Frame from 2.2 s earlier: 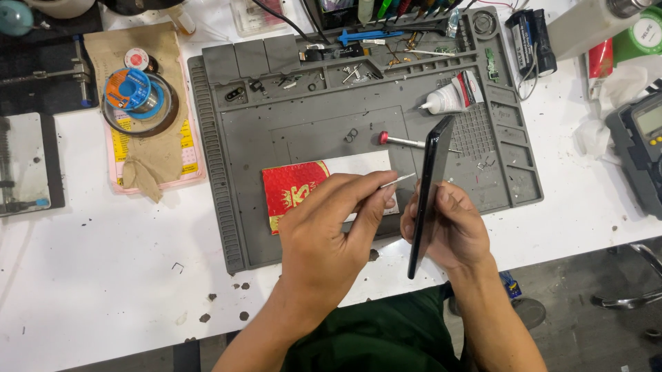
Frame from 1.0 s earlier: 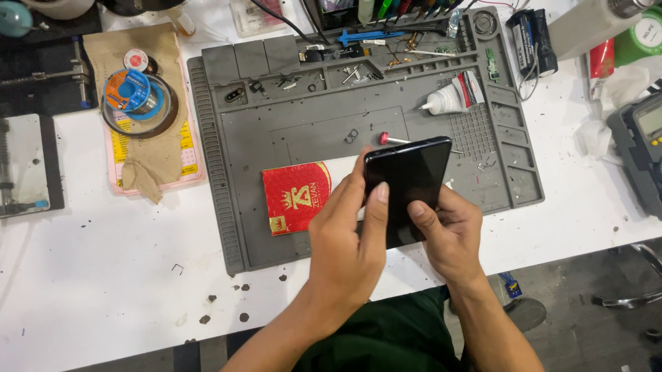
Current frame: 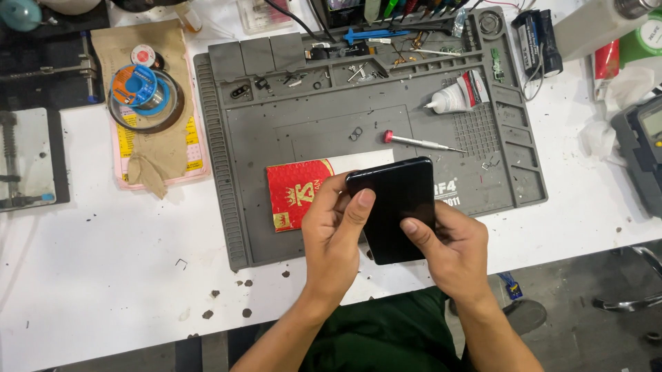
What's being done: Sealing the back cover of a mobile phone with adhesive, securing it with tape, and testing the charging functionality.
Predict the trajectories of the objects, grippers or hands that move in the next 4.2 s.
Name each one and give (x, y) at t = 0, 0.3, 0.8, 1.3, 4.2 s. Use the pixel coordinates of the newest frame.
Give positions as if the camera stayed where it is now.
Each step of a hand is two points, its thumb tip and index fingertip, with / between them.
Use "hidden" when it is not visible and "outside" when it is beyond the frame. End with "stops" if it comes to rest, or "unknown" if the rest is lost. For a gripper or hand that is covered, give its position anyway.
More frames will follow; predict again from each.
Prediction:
black smartphone: (395, 210) (389, 216) (369, 227) (351, 243) (166, 298)
left hand: (363, 194)/(367, 174) (353, 194)/(353, 160) (371, 246)/(342, 161) (348, 255)/(347, 214) (207, 294)/(213, 259)
right hand: (410, 222)/(407, 217) (400, 233)/(411, 207) (393, 255)/(399, 238) (372, 272)/(381, 255) (478, 299)/(512, 231)

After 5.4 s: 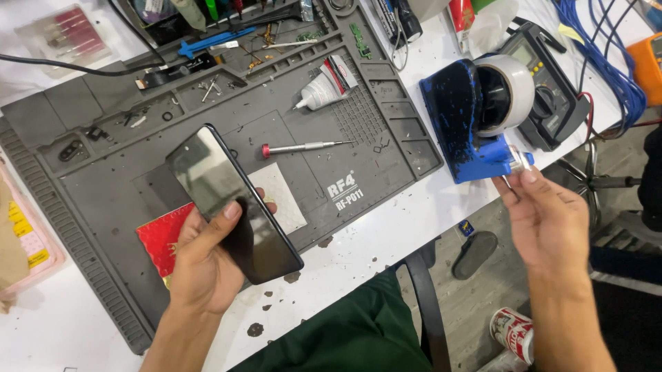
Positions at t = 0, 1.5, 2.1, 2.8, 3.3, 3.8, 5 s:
black smartphone: (234, 204) (257, 224) (241, 223) (216, 221) (208, 226) (195, 229) (223, 243)
strip of clear tape: (514, 163) (303, 273) (299, 265) (297, 246) (287, 243) (279, 242) hidden
left hand: (236, 208)/(241, 190) (267, 229)/(252, 193) (255, 227)/(240, 197) (229, 223)/(211, 188) (221, 227)/(200, 190) (211, 232)/(186, 200) (216, 224)/(228, 213)
right hand: (525, 174)/(520, 177) (301, 274)/(324, 285) (291, 271)/(310, 273) (299, 254)/(298, 255) (290, 251)/(294, 233) (282, 251)/(283, 239) (400, 231)/(382, 236)

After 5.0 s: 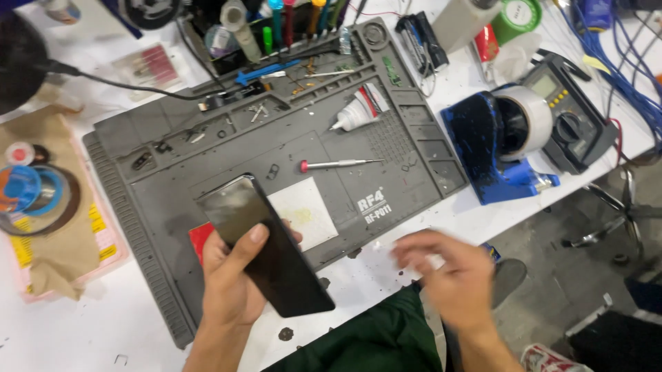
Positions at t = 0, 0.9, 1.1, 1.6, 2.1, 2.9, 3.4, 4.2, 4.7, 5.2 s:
black smartphone: (266, 246) (267, 283) (265, 280) (264, 283) (266, 296) (308, 264) (309, 265) (294, 266) (289, 267) (283, 270)
strip of clear tape: hidden (547, 173) (543, 187) (542, 188) (548, 206) (339, 288) (343, 274) (329, 269) (325, 264) (328, 261)
left hand: (261, 229)/(271, 220) (256, 249)/(275, 206) (253, 248)/(272, 208) (253, 250)/(272, 208) (263, 259)/(281, 218) (327, 253)/(304, 226) (330, 253)/(306, 227) (314, 249)/(287, 218) (310, 250)/(284, 219) (292, 249)/(275, 220)
right hand: (428, 244)/(410, 248) (557, 185)/(548, 190) (552, 195)/(545, 201) (554, 199)/(552, 211) (554, 202)/(551, 206) (343, 292)/(356, 295) (344, 278)/(352, 279) (320, 273)/(342, 275) (320, 269)/(337, 272) (328, 263)/(326, 244)

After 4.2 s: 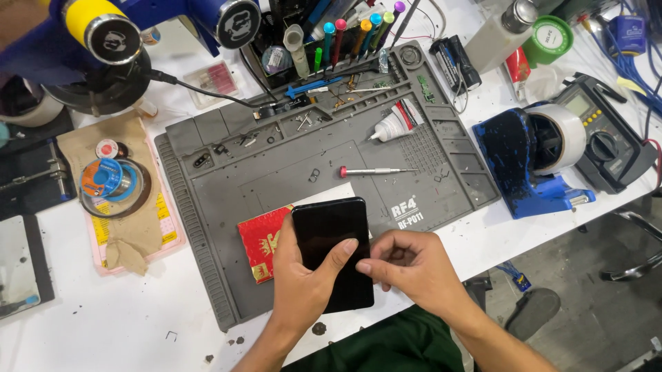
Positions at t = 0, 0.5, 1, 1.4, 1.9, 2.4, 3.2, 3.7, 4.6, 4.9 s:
black smartphone: (334, 254) (331, 255) (326, 256) (317, 246) (321, 250) (323, 263) (325, 286) (318, 301) (326, 276) (329, 281)
strip of clear tape: (364, 262) (361, 258) (363, 256) (353, 246) (352, 250) (353, 267) hidden hidden hidden hidden
left hand: (354, 239)/(330, 211) (351, 239)/(327, 211) (336, 236)/(319, 212) (330, 230)/(303, 206) (321, 229)/(306, 211) (325, 238)/(312, 214) (298, 260)/(309, 243) (290, 276)/(305, 264) (302, 251)/(311, 234) (290, 242)/(300, 227)
right hand: (356, 265)/(376, 269) (356, 261)/(371, 266) (364, 257)/(361, 241) (356, 251)/(349, 242) (353, 249)/(344, 256) (352, 268)/(352, 256) (335, 320)/(346, 303) (330, 339)/(343, 329) (375, 305)/(387, 306) (624, 196)/(609, 203)

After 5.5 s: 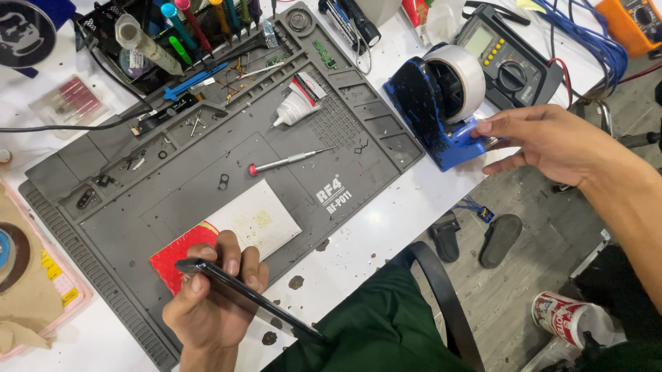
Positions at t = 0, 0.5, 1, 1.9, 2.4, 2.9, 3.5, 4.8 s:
black smartphone: (250, 298) (246, 294) (252, 293) (255, 290) (254, 302) (281, 294) stops
strip of clear tape: hidden (488, 124) (492, 137) (491, 141) (488, 145) (372, 232) (294, 254) (294, 254)
left hand: (202, 280)/(208, 259) (201, 276)/(207, 254) (204, 273)/(211, 251) (208, 270)/(214, 249) (207, 273)/(215, 253) (274, 263)/(277, 245) (281, 254)/(286, 237) (278, 257)/(283, 240)
right hand: (479, 124)/(470, 135) (498, 127)/(489, 133) (502, 141)/(498, 147) (497, 151)/(492, 155) (486, 151)/(491, 153) (384, 222)/(381, 223) (299, 255)/(308, 252) (290, 262)/(305, 251)

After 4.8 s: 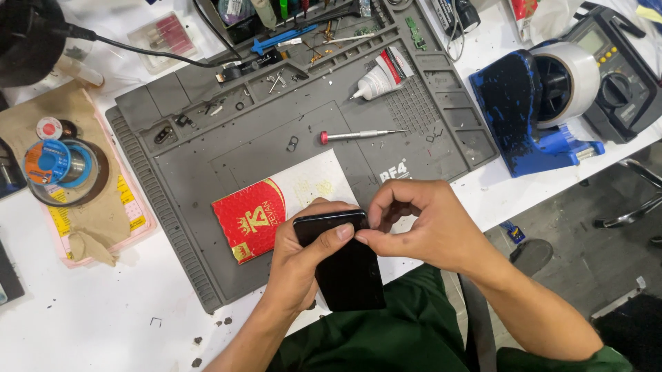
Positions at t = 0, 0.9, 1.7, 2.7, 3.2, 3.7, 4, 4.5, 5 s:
black smartphone: (342, 260) (341, 264) (338, 255) (332, 255) (302, 241) (380, 253) (337, 266) (311, 276) (327, 280)
strip of clear tape: (364, 228) (356, 216) (350, 213) (340, 210) hidden hidden hidden hidden hidden
left hand: (348, 228)/(352, 213) (335, 225)/(342, 211) (340, 226)/(340, 205) (329, 222)/(320, 214) (263, 217)/(252, 203) (376, 259)/(372, 217) (328, 239)/(335, 219) (301, 275)/(320, 264) (317, 263)/(325, 249)
right hand: (359, 235)/(376, 227) (363, 219)/(358, 218) (356, 222)/(351, 204) (344, 218)/(339, 204) (337, 283)/(338, 234) (383, 211)/(398, 166) (350, 255)/(364, 220) (313, 301)/(333, 258) (478, 217)/(474, 204)

